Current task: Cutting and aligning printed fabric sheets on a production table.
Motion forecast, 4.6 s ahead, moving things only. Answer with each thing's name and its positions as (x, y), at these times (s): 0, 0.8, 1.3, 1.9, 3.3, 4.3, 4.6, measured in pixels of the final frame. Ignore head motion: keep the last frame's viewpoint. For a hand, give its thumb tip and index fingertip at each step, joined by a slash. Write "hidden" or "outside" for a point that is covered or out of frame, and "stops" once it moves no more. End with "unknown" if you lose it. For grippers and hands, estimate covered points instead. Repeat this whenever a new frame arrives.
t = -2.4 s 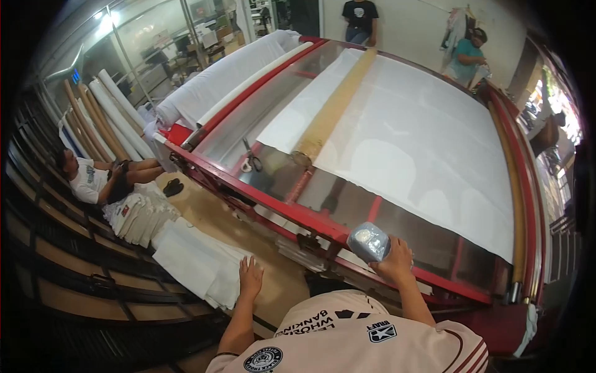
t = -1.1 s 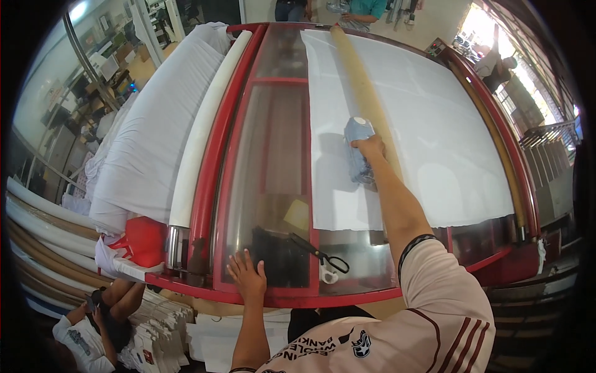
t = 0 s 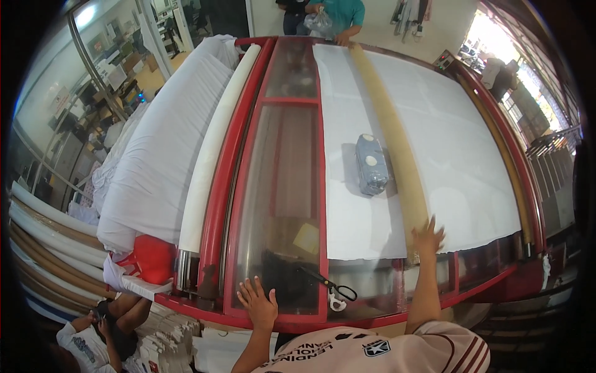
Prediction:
red jersey print sheet: hidden hidden hidden hidden hidden (211, 174) (227, 160)
white roll of printed paper: (214, 135) (214, 135) (214, 135) (214, 135) (223, 152) (207, 156) (207, 156)
left hand: (273, 290)/(255, 278) (252, 256)/(244, 239) (336, 259)/(341, 238) (352, 266)/(356, 244) (186, 236)/(184, 241) (243, 258)/(242, 249) (263, 280)/(265, 272)
right hand: (412, 229)/(433, 215) (330, 286)/(346, 268) (349, 265)/(366, 252) (361, 262)/(381, 249) (323, 291)/(324, 274) (235, 223)/(242, 215) (245, 232)/(250, 235)

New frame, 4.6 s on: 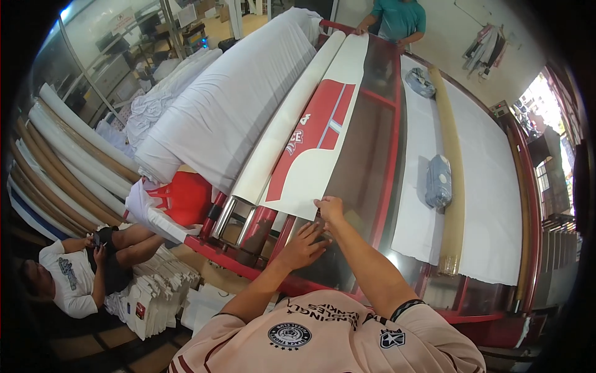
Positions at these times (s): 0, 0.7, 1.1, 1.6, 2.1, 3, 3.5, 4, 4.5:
red jersey print sheet: (322, 126) (345, 138) (392, 158) (404, 143) (434, 142) (413, 146) (405, 148) (430, 166) (441, 167)
white roll of printed paper: (287, 117) (287, 117) (287, 117) (300, 115) (301, 112) (290, 111) stops
left hand: (324, 249)/(331, 241) (304, 279)/(303, 267) (312, 289)/(305, 279) (236, 208)/(234, 205) (286, 218)/(287, 215) (229, 190)/(235, 196) (236, 196)/(238, 195) (300, 219)/(302, 223) (310, 220)/(311, 221)
right hand: (315, 198)/(318, 202) (352, 197)/(355, 197) (389, 207)/(393, 211) (460, 224)/(462, 229) (538, 246)/(538, 245) (441, 253)/(433, 256) (449, 248)/(436, 249) (472, 248)/(469, 243) (480, 256)/(477, 257)

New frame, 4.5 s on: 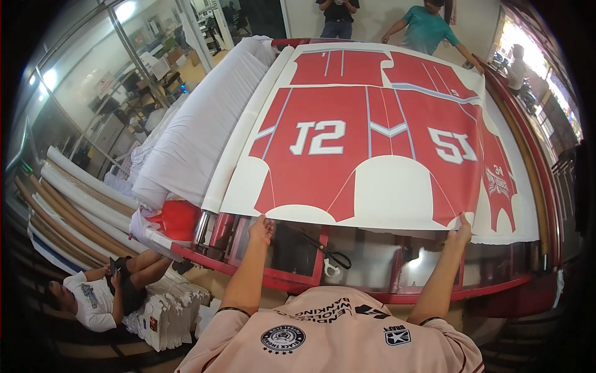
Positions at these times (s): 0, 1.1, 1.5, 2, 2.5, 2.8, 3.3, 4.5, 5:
black scissors with white-wrapped handle: (327, 253) (327, 248) (331, 252) (276, 263) (248, 227) (249, 226) (260, 197) (283, 148) (289, 130)
red jersey print sheet: (372, 131) (370, 137) (356, 139) (346, 139) (345, 143) (343, 141) (344, 139) (340, 131) (337, 129)
left hand: (264, 213)/(267, 215) (279, 219)/(284, 223) (251, 209)/(255, 214) (254, 213)/(256, 219) (257, 213)/(258, 219) (257, 214)/(258, 220) (256, 215)/(259, 220) (255, 219)/(257, 227) (254, 222)/(257, 230)
right hand: (464, 211)/(463, 214) (338, 268)/(340, 258) (340, 272)/(346, 259) (281, 277)/(282, 280) (250, 235)/(249, 246) (247, 233)/(247, 242) (261, 204)/(258, 212) (279, 145)/(280, 155) (283, 125)/(286, 135)

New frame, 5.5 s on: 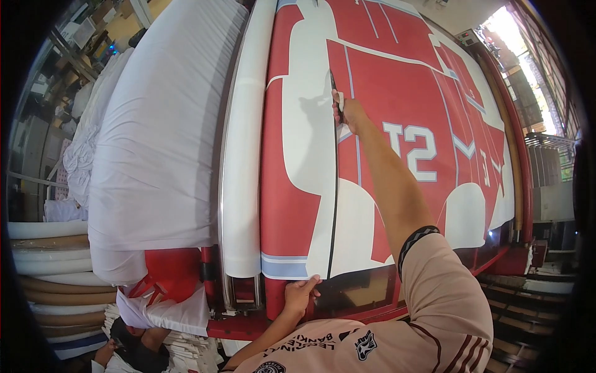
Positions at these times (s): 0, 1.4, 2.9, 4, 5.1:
black scissors with white-wrapped handle: (336, 97) (341, 51) (354, 284) stops
red jersey print sheet: (419, 140) (409, 115) (428, 154) (428, 154) (479, 122)
left hand: (316, 276)/(320, 281) (312, 290)/(316, 290) (346, 276)/(348, 261) (347, 279)/(348, 263) (357, 288)/(351, 277)
right hand: (331, 90)/(335, 105) (333, 51)/(337, 64) (356, 294)/(362, 290) (343, 293)/(352, 287) (475, 206)/(472, 203)

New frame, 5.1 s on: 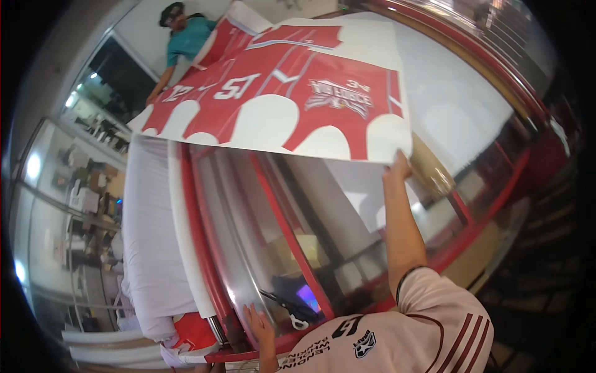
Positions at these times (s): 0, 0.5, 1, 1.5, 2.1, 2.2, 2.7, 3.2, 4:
black scissors with white-wrapped handle: (291, 310) (291, 310) (291, 310) (291, 310) (291, 310) (291, 310) (288, 308) (292, 313) (260, 302)
red jersey print sheet: (284, 84) (278, 88) (291, 111) (263, 128) (260, 153) (277, 134) (273, 151) (239, 189) (313, 126)
white fabric from a large roll: (151, 233) (151, 233) (151, 233) (151, 233) (151, 233) (151, 233) (151, 233) (151, 233) (159, 255)
left hand: (262, 312)/(253, 303) (286, 265)/(302, 257) (213, 298)/(219, 289) (209, 294)/(215, 291) (231, 295)/(236, 296) (231, 295)/(235, 296) (239, 298)/(238, 299) (242, 312)/(236, 299) (164, 301)/(169, 303)
right hand: (400, 149)/(399, 148) (331, 224)/(329, 219) (400, 196)/(372, 192) (410, 160)/(408, 159) (432, 221)/(423, 211) (401, 249)/(394, 246) (279, 320)/(288, 305) (288, 323)/(278, 313) (295, 330)/(289, 311)

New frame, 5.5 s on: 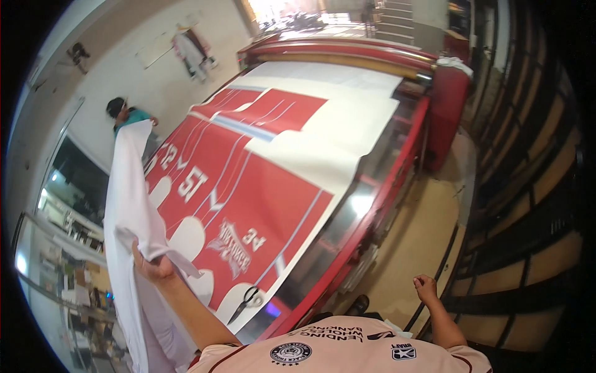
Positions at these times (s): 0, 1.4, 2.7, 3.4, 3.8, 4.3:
white fabric from a large roll: (135, 233) (270, 120) (282, 144) (286, 131) (291, 128) (288, 132)
left hand: (136, 248)/(136, 235) (244, 197)/(241, 190) (243, 276)/(240, 271) (246, 276)/(244, 275) (248, 284)/(246, 284) (250, 294)/(249, 290)
right hand: (414, 280)/(416, 280) (372, 60)/(367, 61) (368, 132)/(367, 139) (372, 101)/(374, 101) (374, 91)/(376, 91) (374, 99)/(377, 101)

